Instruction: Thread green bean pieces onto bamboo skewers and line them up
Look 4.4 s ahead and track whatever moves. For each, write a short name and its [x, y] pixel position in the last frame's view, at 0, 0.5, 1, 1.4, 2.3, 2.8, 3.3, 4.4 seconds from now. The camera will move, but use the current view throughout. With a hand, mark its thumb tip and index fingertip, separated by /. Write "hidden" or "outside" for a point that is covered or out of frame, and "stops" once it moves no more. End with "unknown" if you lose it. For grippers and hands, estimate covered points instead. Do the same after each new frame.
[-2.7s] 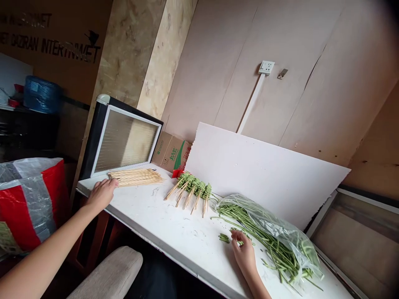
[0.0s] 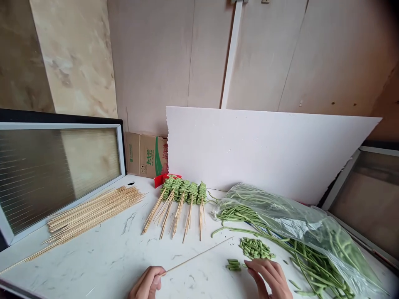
bamboo skewer: hidden hidden [195, 263] [195, 259] [195, 280] stops
green bean piece: hidden hidden [254, 261] [248, 261] [240, 282] [244, 288] [247, 290] [248, 296]

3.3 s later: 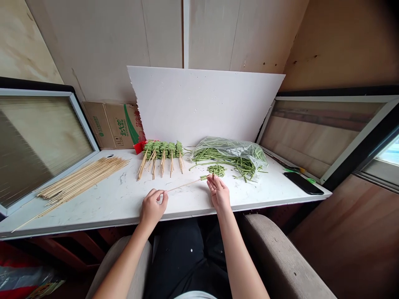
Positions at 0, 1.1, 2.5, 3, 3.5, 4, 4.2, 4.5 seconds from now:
bamboo skewer: [185, 185] [184, 186] [188, 188] [190, 186] [190, 186] [184, 177] [185, 180] [184, 182]
green bean piece: [211, 178] [212, 180] [214, 178] [197, 181] [193, 183] [188, 176] [190, 177] [190, 179]
left hand: [165, 192]/[166, 197] [161, 194]/[166, 196] [158, 200]/[167, 198] [159, 199]/[167, 199] [161, 199]/[167, 201] [160, 192]/[164, 197] stops
right hand: [215, 175]/[213, 175] [213, 177]/[213, 178] [214, 179]/[212, 181] [198, 183]/[197, 186] [194, 184]/[193, 188] [210, 176]/[208, 170] [208, 177]/[204, 174] [207, 176]/[204, 178]

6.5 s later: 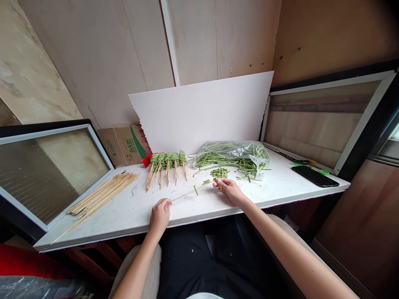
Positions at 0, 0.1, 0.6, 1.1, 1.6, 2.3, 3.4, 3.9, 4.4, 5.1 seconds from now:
green bean piece: [215, 181] [215, 181] [215, 181] [215, 181] [215, 180] [215, 179] [217, 179] [202, 185] [203, 187] [203, 188]
right hand: [218, 179]/[215, 184] [218, 179]/[215, 184] [218, 179]/[215, 182] [218, 179]/[214, 183] [217, 179]/[215, 182] [217, 179]/[214, 181] [218, 178]/[217, 181] [203, 186]/[203, 189] [203, 188]/[204, 190] [203, 191]/[205, 192]

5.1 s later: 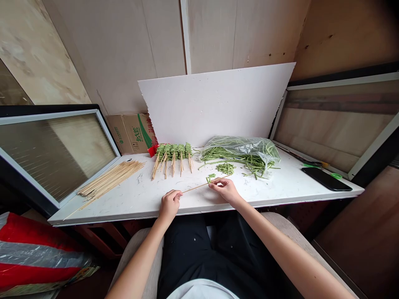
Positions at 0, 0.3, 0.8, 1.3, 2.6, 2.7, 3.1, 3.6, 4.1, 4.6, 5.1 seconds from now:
bamboo skewer: [201, 186] [201, 185] [198, 181] [195, 180] [197, 184] stops
green bean piece: [208, 181] [207, 180] [204, 175] [202, 175] [202, 182] stops
green bean piece: [209, 182] [209, 181] [208, 177] [204, 175] [204, 182] stops
green bean piece: hidden hidden hidden [211, 175] [226, 175] [225, 175] stops
left hand: [175, 196]/[183, 196] [176, 195]/[182, 196] [177, 192]/[181, 194] [175, 191]/[178, 192] [173, 191]/[174, 193] stops
right hand: [209, 184]/[210, 185] [209, 183]/[210, 184] [213, 183]/[210, 177] [214, 177]/[210, 176] [229, 175]/[225, 175] [228, 176]/[225, 176] [226, 177]/[224, 176] [226, 176]/[225, 176] [226, 178]/[225, 178] [226, 175]/[223, 176] [223, 173]/[223, 178]

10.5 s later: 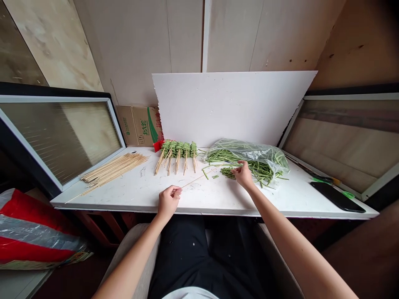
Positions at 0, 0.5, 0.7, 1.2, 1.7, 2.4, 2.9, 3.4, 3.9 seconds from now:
green bean piece: [205, 174] [206, 175] [205, 174] [206, 175] [208, 179] [210, 181] stops
green bean piece: hidden hidden hidden [216, 177] [233, 175] stops
right hand: [231, 169]/[238, 162] [236, 167]/[233, 164] [230, 169]/[224, 167] [218, 175]/[216, 176] [236, 175]/[233, 175] stops

